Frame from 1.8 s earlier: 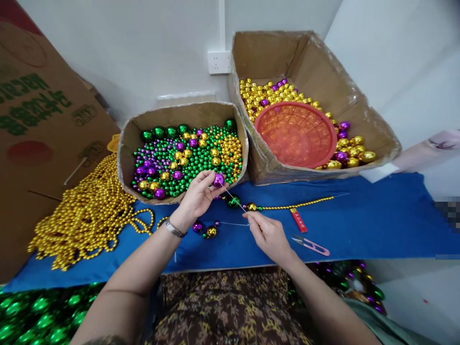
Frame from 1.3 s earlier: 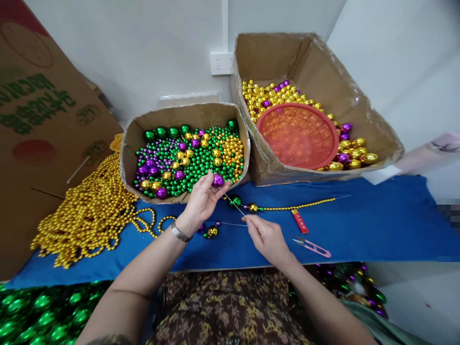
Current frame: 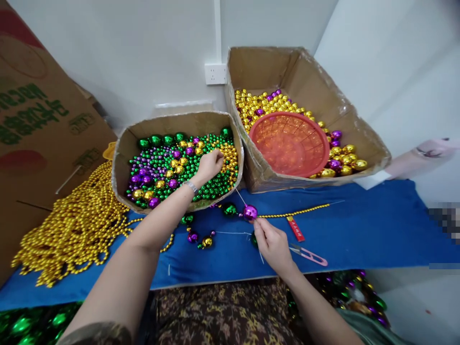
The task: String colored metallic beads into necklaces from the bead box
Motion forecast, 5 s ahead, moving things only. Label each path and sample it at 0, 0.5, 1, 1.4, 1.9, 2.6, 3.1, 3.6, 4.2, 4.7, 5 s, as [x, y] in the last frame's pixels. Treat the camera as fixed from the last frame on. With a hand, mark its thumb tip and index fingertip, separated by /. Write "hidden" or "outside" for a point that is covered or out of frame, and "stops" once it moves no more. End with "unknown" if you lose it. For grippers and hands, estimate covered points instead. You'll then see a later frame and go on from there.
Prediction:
long metal beading needle: [244, 203] [242, 204] [235, 205] [234, 205] [235, 205] [240, 204] [232, 207] [232, 209] [233, 210] [227, 212] [235, 214]
medium purple bead: [250, 213] [247, 212] [240, 213] [240, 214] [241, 214] [244, 212] [238, 214] [237, 215] [238, 217] [235, 223] [242, 223]
small green bead: hidden hidden [222, 182] [221, 186] [225, 189] [237, 200] [230, 204] [228, 206] [230, 208] [229, 213] [236, 215]
medium gold bead: hidden hidden hidden hidden [212, 170] [213, 168] [212, 188] [215, 193] [221, 201] [220, 205] [228, 207]
left hand: [225, 163]/[227, 162] [230, 175]/[229, 174] [222, 180]/[220, 178] [223, 181]/[222, 179] [225, 186]/[220, 183] [217, 172]/[217, 166] [210, 181]/[218, 179] [216, 186]/[221, 185] [223, 197]/[222, 193] [218, 192]/[224, 192] [172, 157]/[177, 161]
right hand: [255, 223]/[250, 228] [253, 222]/[248, 227] [248, 224]/[243, 228] [247, 225]/[242, 229] [247, 225]/[242, 228] [249, 222]/[245, 226] [245, 225]/[239, 225] [245, 225]/[239, 222] [246, 224]/[242, 222] [241, 228]/[239, 215] [247, 227]/[245, 216]

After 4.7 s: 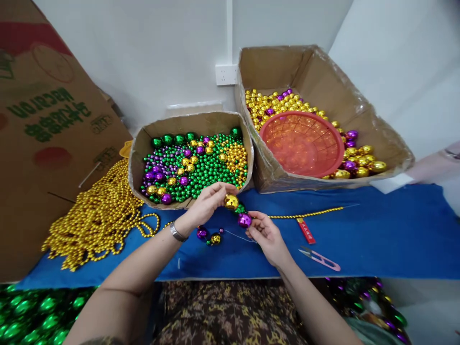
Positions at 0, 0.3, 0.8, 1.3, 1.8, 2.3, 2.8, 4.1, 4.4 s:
long metal beading needle: [237, 210] [244, 212] [236, 214] [230, 208] [230, 209] [230, 210] [231, 209] [312, 155] outside
partly strung bead necklace: [220, 219] [220, 219] [220, 219] [220, 219] [220, 219] [220, 219] [220, 219] [230, 226] [227, 229]
medium gold bead: [231, 202] [238, 204] [229, 206] [225, 203] [226, 205] [224, 206] [226, 205] [268, 240] [268, 275]
small purple bead: hidden hidden hidden [209, 185] [208, 186] [209, 189] [210, 189] [270, 235] hidden
left hand: [229, 189]/[235, 189] [185, 155]/[189, 159] [179, 167]/[182, 166] [207, 183]/[209, 181] [206, 182]/[211, 183] [207, 185]/[210, 185] [208, 186]/[211, 187] [264, 241]/[260, 214] [248, 250]/[252, 230]
right hand: [251, 226]/[249, 214] [256, 226]/[254, 214] [251, 227]/[248, 216] [250, 226]/[249, 215] [252, 227]/[250, 215] [251, 227]/[249, 216] [254, 227]/[252, 215] [301, 189]/[281, 188] [404, 176]/[374, 177]

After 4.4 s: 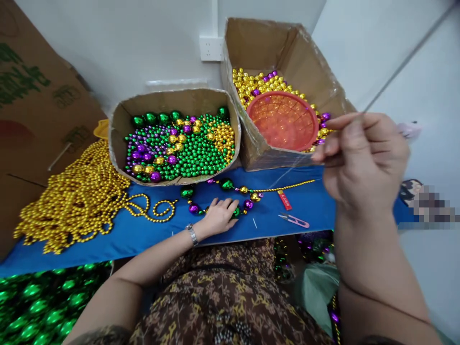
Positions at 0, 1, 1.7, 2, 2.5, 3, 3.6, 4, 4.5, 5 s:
long metal beading needle: [406, 59] [381, 133] [310, 168] [269, 164] [256, 172] [243, 171] [226, 187] [229, 190] [228, 196] [233, 182]
partly strung bead necklace: [217, 197] [204, 198] [198, 193] [201, 196] stops
medium purple bead: [248, 204] [215, 201] [163, 210] stops
medium gold bead: [255, 197] hidden hidden [165, 222] stops
large green bead: [223, 113] [223, 113] [223, 113] [223, 113] [225, 111] [204, 132] [201, 169] [207, 174] [219, 188] [238, 188]
left hand: [236, 218]/[239, 201] [240, 215]/[239, 210] [227, 194]/[228, 190] [224, 125]/[224, 123] [234, 107]/[231, 102] [204, 133]/[204, 124] [195, 165]/[201, 163] [208, 175]/[207, 163] [223, 194]/[220, 176] [212, 152]/[214, 151]
right hand: [351, 120]/[332, 124] [358, 149]/[350, 152] [297, 172]/[290, 164] [266, 183]/[259, 179] [261, 186]/[253, 186] [249, 191]/[242, 186] [243, 202]/[235, 198] [242, 202]/[235, 197] [238, 204]/[231, 202] [247, 198]/[242, 200]

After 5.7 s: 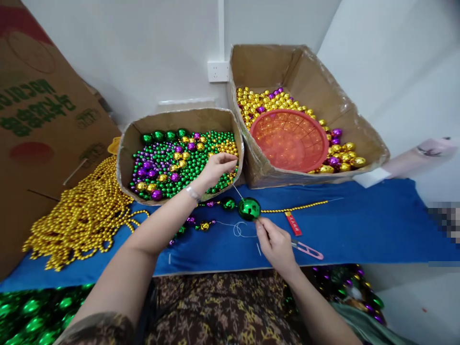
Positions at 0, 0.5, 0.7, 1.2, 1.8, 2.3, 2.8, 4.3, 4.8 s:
long metal beading needle: [244, 202] [238, 205] [238, 209] [239, 231] [238, 238] [236, 215] [243, 202] [227, 212] [234, 202]
large green bead: [249, 209] [242, 212] [242, 216] [239, 233] [238, 240] [238, 234] [240, 249] stops
small gold bead: hidden [223, 188] [221, 191] [226, 226] [228, 237] [232, 248] [236, 261] stops
medium purple bead: hidden hidden hidden hidden hidden hidden hidden [212, 197] [239, 208]
left hand: [236, 163]/[238, 161] [223, 184]/[223, 182] [220, 187]/[221, 185] [228, 224]/[225, 218] [228, 233]/[230, 233] [228, 213]/[232, 210] [206, 187]/[210, 183] [210, 196]/[209, 192] [206, 177]/[209, 177]
right hand: [257, 224]/[252, 223] [252, 227]/[246, 226] [252, 229]/[247, 227] [248, 240]/[245, 240] [249, 243]/[245, 240] [239, 228]/[233, 224] [243, 225]/[234, 223] [236, 225]/[230, 223] [244, 219]/[239, 219]

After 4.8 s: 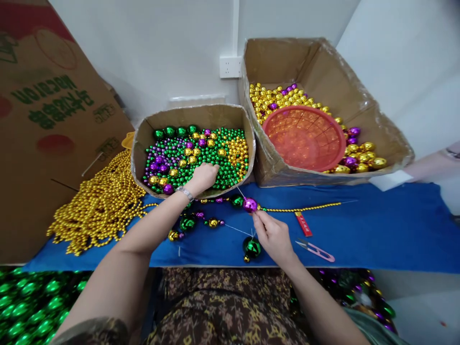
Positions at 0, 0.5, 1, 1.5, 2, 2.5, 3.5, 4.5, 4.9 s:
long metal beading needle: [245, 198] [244, 200] [240, 198] [248, 195] [247, 197] [241, 198] [237, 201] [233, 200] [238, 198]
medium purple bead: [250, 205] [247, 205] [245, 205] [252, 201] [251, 202] [248, 206] [243, 207] [240, 207] [245, 205]
small green bead: hidden hidden [225, 178] [246, 191] [243, 192] [239, 196] [234, 199] [233, 200] [238, 197]
medium gold bead: [221, 152] [221, 152] [221, 152] [225, 150] [227, 169] [221, 181] [220, 188] [223, 192] [230, 189]
left hand: [216, 174]/[218, 173] [221, 167]/[223, 166] [224, 175]/[227, 174] [229, 159]/[230, 150] [230, 174]/[232, 160] [223, 191]/[227, 176] [226, 191]/[223, 183] [218, 185]/[223, 180] [175, 162]/[175, 160]
right hand: [255, 215]/[249, 216] [253, 215]/[248, 217] [252, 215]/[247, 216] [257, 211]/[252, 214] [258, 212]/[252, 211] [256, 214]/[251, 213] [253, 214]/[249, 209] [245, 210]/[244, 200] [250, 209]/[249, 198]

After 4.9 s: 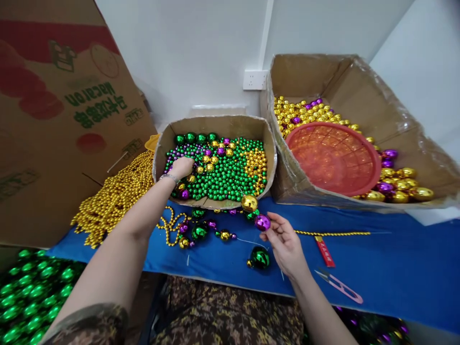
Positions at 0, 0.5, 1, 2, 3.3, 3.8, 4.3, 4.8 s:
long metal beading needle: [255, 213] [251, 214] [246, 215] [247, 212] [263, 213] [248, 208] [304, 95] [326, 168]
partly strung bead necklace: [221, 223] [221, 223] [221, 223] [221, 223] [221, 223] [221, 223] [226, 227] [226, 235]
large green bead: [259, 259] [259, 259] [259, 259] [259, 259] [259, 259] [259, 275] hidden hidden
medium purple bead: [262, 222] [259, 224] [254, 225] [258, 224] [262, 242] [255, 246] [281, 255] [272, 251]
small green bead: [256, 213] [252, 214] [246, 215] [249, 214] hidden hidden hidden [282, 247]
medium gold bead: [249, 203] [244, 204] [238, 206] [241, 206] [266, 235] [261, 233] [286, 232] [290, 240]
small purple bead: hidden hidden hidden [226, 193] hidden [264, 226] [295, 225] [300, 234]
left hand: [193, 167]/[192, 165] [193, 167]/[193, 162] [198, 165]/[195, 163] [226, 191]/[230, 186] [269, 209]/[268, 209] [233, 197]/[238, 189] [259, 238]/[261, 222] [257, 236]/[254, 245]
right hand: [268, 228]/[268, 214] [266, 229]/[264, 216] [262, 230]/[260, 217] [268, 232]/[263, 218] [267, 226]/[259, 218] [257, 208]/[251, 212] [324, 177]/[293, 178] [335, 208]/[313, 208]

